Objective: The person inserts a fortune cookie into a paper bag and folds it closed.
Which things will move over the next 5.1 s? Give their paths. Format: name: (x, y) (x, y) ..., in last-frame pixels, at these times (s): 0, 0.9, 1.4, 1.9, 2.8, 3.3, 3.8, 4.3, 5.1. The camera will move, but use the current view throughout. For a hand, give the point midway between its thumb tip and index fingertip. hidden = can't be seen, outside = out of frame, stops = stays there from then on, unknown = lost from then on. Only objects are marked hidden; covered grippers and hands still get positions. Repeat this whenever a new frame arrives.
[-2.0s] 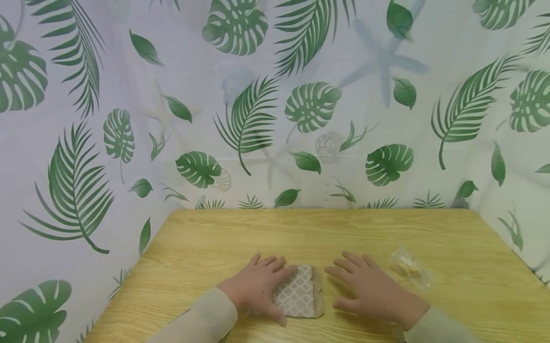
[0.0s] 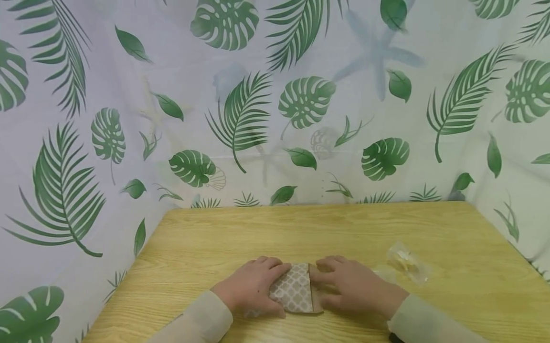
right hand: (318, 277) (325, 272) (318, 260) (318, 264) (316, 259) (325, 270) (327, 274) (326, 275) (348, 260)

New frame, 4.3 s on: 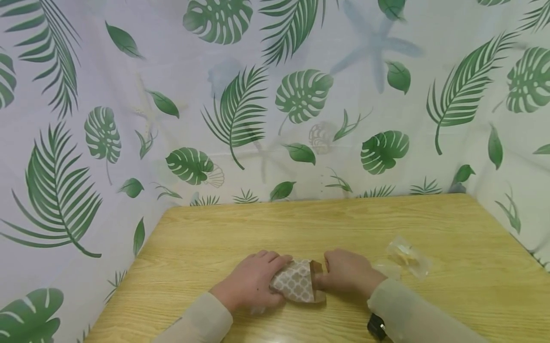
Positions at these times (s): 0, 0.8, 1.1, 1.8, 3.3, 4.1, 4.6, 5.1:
fortune cookie in clear wrapper: (388, 273) (388, 273) (388, 273) (388, 273) (362, 269) (360, 273) (359, 274) (353, 275)
right hand: (326, 270) (347, 255) (362, 260) (387, 276) (375, 273) (372, 279) (370, 278) (365, 279)

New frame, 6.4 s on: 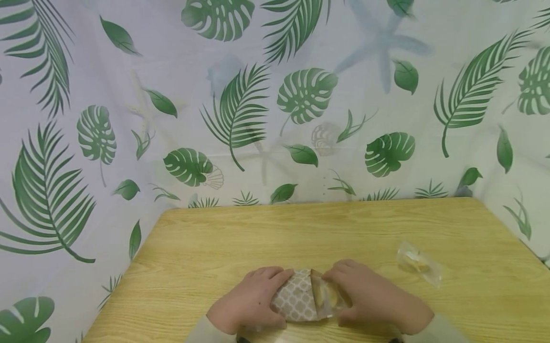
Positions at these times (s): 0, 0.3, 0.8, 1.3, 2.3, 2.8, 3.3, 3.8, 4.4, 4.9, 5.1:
fortune cookie in clear wrapper: (329, 295) (325, 294) (324, 294) (324, 294) (319, 293) stops
right hand: (332, 286) (329, 284) (329, 281) (338, 277) (336, 285) (327, 285) (326, 284) (337, 274) (377, 259) (411, 252) (411, 254)

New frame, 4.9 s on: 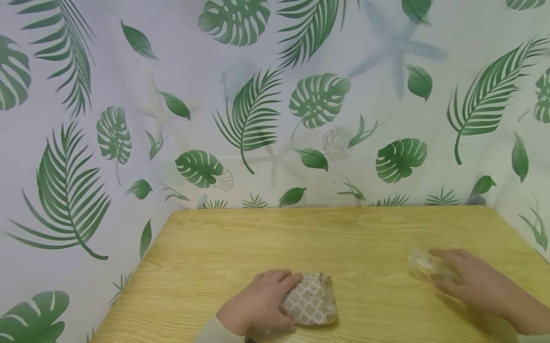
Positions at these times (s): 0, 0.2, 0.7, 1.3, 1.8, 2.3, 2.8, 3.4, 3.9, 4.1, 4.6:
fortune cookie in clear wrapper: (431, 268) (432, 268) (421, 272) (408, 279) (407, 278) (405, 280) (407, 280) (400, 286) (383, 287) (373, 289) (343, 292)
right hand: (423, 259) (423, 261) (413, 268) (408, 272) (405, 273) (404, 272) (402, 273) (397, 281) (380, 279) (369, 279) (348, 282)

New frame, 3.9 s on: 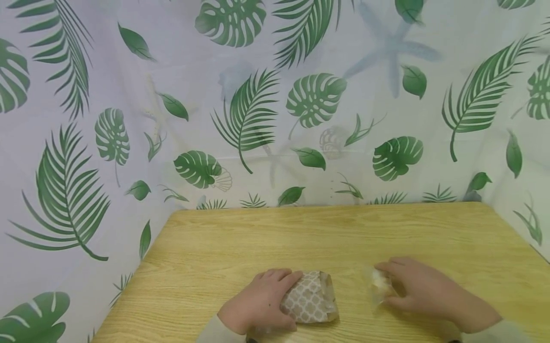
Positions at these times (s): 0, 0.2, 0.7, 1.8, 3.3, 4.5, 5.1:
fortune cookie in clear wrapper: (381, 283) (370, 285) (341, 288) (333, 291) (330, 293) (328, 293) hidden
right hand: (378, 276) (367, 276) (346, 279) (340, 287) (335, 284) (333, 284) (330, 286)

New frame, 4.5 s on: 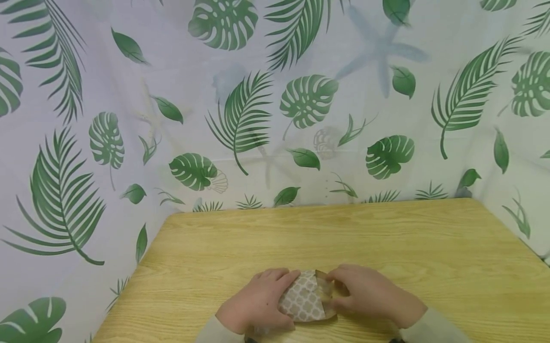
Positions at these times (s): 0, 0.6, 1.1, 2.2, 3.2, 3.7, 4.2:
patterned brown paper bag: hidden (299, 297) (300, 297) (300, 294) (301, 270) (313, 274) (315, 273)
right hand: (329, 282) (326, 284) (324, 280) (330, 258) (320, 266) (327, 255) (336, 247)

